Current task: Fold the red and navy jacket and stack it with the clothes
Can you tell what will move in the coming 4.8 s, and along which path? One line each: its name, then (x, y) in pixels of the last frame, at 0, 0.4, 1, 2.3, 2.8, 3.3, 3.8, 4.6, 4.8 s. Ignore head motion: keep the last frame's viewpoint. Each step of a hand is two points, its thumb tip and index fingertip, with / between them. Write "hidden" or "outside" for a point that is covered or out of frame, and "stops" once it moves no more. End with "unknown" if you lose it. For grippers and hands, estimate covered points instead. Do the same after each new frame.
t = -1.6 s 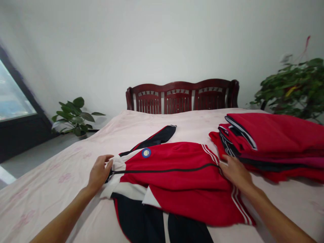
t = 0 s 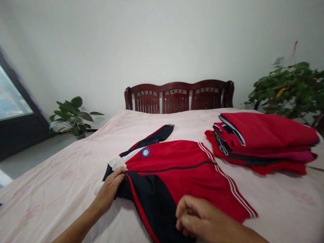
red and navy jacket: (172, 179) (171, 179) (170, 179) (169, 185) (172, 178) (169, 173) (170, 175) (172, 186) (172, 186)
left hand: (126, 174)/(128, 178) (125, 172)/(127, 176) (123, 209)/(132, 181) (122, 180)/(123, 181) (140, 146)/(133, 146) (130, 137)/(128, 139) (141, 148)/(140, 145) (127, 179)/(129, 168) (127, 179)/(128, 168)
right hand: (180, 221)/(179, 221) outside (229, 212)/(216, 204) (222, 192)/(212, 193) (203, 145)/(203, 145) (201, 141)/(202, 142) (200, 148)/(200, 145) (205, 189)/(204, 177) (205, 189)/(203, 177)

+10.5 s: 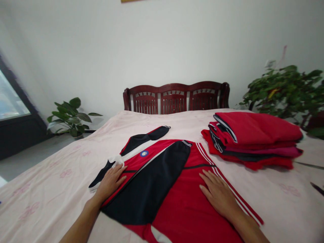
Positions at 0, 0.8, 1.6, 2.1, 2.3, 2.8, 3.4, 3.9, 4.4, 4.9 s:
red and navy jacket: (170, 183) (170, 183) (169, 183) (169, 183) (169, 183) (164, 173) (163, 174) (161, 173) (161, 173) (164, 172)
right hand: (201, 185)/(199, 175) (201, 187)/(199, 175) (231, 183)/(226, 178) unknown

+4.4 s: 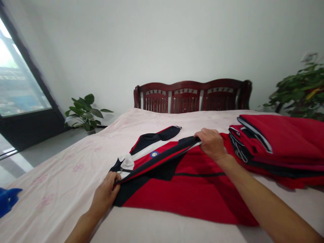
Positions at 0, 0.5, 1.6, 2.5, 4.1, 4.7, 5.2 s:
left hand: (116, 185)/(119, 183) (116, 184)/(117, 184) (164, 190)/(165, 175) (128, 174)/(130, 170) unknown
right hand: (199, 140)/(195, 139) (247, 179)/(233, 171) (199, 197)/(191, 178) (221, 168)/(216, 171) (204, 160)/(206, 164) (179, 169)/(174, 163) (182, 152)/(180, 157)

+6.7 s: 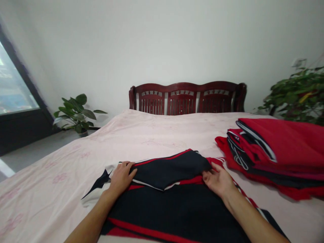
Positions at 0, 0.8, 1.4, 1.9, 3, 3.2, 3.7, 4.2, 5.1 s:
left hand: (135, 168)/(135, 163) (128, 178)/(132, 175) (160, 192)/(166, 184) (148, 201)/(158, 198) (119, 167)/(121, 164) (118, 166)/(122, 164) (127, 172)/(134, 164) (146, 196)/(155, 194) (127, 165)/(130, 164)

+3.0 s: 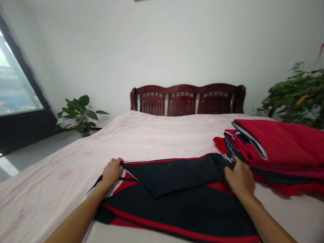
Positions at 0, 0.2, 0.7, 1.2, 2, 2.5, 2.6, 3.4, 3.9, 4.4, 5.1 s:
left hand: (120, 165)/(123, 163) (119, 164)/(123, 162) (128, 170)/(134, 163) (146, 191)/(154, 189) (128, 163)/(131, 163) (129, 157)/(131, 154) (130, 157)/(131, 153) (145, 164)/(141, 154) (154, 164)/(155, 155) (163, 165)/(163, 158) (215, 180)/(209, 170)

